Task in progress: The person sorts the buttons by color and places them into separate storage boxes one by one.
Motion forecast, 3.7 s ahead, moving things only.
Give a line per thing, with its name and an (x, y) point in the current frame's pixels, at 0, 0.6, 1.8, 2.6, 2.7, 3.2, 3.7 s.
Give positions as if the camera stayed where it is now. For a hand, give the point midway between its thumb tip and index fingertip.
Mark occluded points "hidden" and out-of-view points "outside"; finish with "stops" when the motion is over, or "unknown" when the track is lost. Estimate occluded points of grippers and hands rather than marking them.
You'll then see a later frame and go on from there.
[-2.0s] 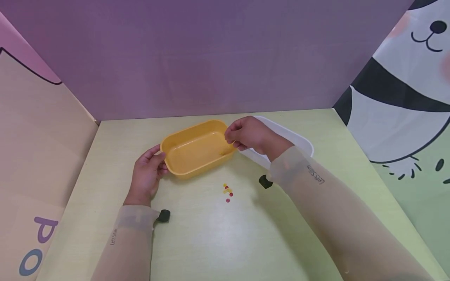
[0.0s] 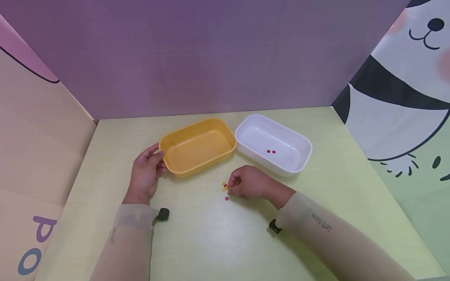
small red button: (230, 193) hidden hidden hidden hidden (239, 170) (254, 148)
right hand: (239, 190) (240, 192) (240, 191) (245, 188) (244, 188) (249, 169) (264, 149)

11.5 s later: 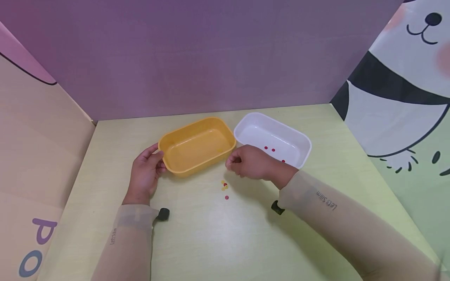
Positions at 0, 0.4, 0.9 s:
small yellow button: (227, 169) (226, 159) (226, 151)
right hand: (239, 167) (238, 159) (236, 152)

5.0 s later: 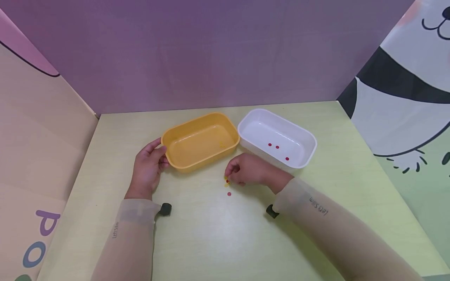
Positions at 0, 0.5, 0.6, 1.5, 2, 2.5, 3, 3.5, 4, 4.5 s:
small yellow button: hidden hidden hidden hidden (229, 178) (230, 177) (229, 176) (228, 164) (230, 147) (228, 135)
right hand: (237, 177) (238, 180) (237, 181) (238, 180) (240, 176) (240, 174) (240, 172) (240, 161) (241, 146) (238, 134)

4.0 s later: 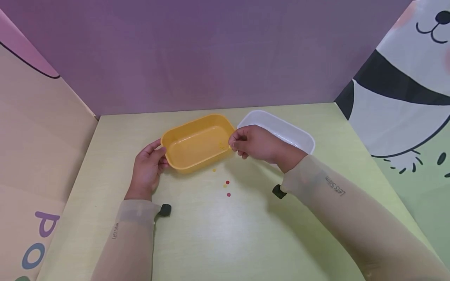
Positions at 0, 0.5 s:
small yellow button: (230, 148) (227, 136)
right hand: (240, 146) (237, 135)

